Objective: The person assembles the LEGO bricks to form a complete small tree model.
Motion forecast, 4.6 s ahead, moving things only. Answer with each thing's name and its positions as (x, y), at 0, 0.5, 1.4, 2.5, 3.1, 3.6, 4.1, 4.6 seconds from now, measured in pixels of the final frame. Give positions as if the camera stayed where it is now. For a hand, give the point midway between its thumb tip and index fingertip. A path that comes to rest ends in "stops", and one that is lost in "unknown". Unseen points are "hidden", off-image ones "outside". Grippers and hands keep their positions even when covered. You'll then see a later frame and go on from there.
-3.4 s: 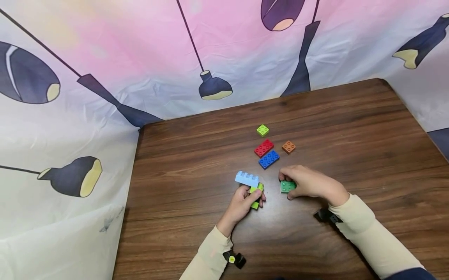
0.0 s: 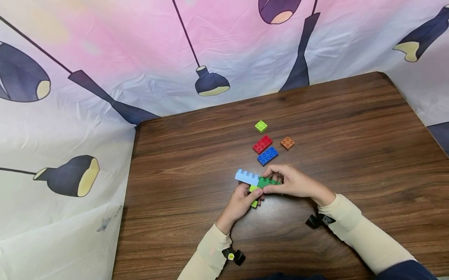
dark blue LEGO brick: (267, 156) (267, 156) (267, 156) (267, 159) (268, 161) (268, 165) (266, 171) (262, 172)
right hand: (259, 185) (258, 186) (258, 186) (264, 158) (266, 162) (267, 170) (261, 173) (259, 173)

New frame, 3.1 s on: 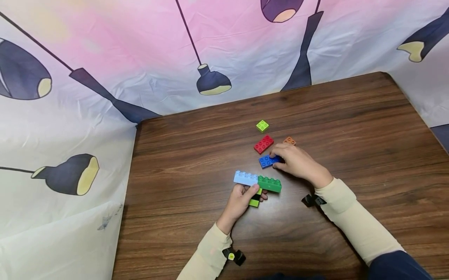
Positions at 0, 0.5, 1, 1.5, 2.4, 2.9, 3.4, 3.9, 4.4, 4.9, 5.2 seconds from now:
dark blue LEGO brick: (269, 161) (269, 165) (267, 170) (263, 172) (258, 172) stops
right hand: (267, 162) (268, 170) (261, 173) (260, 172) (256, 173) (255, 177) stops

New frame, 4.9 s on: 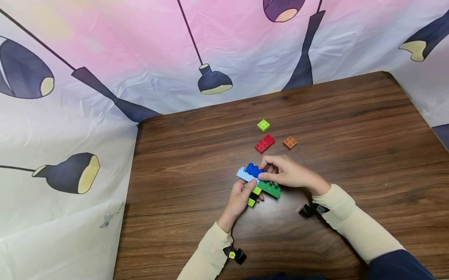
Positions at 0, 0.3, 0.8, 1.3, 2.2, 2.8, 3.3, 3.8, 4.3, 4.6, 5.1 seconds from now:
small orange LEGO brick: (290, 142) (290, 142) (290, 142) (290, 142) (290, 142) (289, 143) (289, 144) (286, 151) (276, 163) (269, 171) (266, 175)
right hand: (255, 176) (255, 177) (255, 178) (254, 178) (254, 178) (269, 151) (283, 144) (279, 151) (269, 162) (263, 171) (260, 177)

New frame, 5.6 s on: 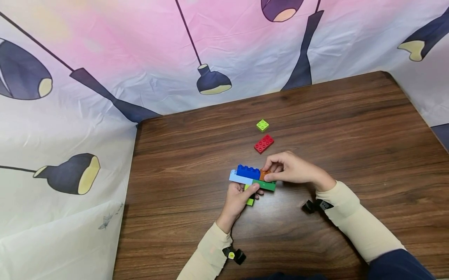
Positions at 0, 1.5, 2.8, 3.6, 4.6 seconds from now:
red LEGO brick: (264, 143) (264, 143) (264, 143) (262, 146) (267, 162)
right hand: (260, 178) (259, 180) (261, 179) (259, 150) (262, 167)

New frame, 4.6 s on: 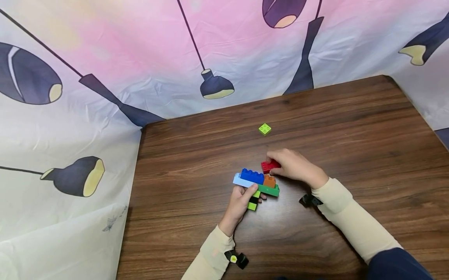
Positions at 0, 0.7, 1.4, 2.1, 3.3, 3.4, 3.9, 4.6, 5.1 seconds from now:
red LEGO brick: (269, 166) (266, 169) (262, 170) (261, 172) (253, 170) stops
right hand: (264, 170) (259, 168) (255, 170) (256, 176) (250, 172) stops

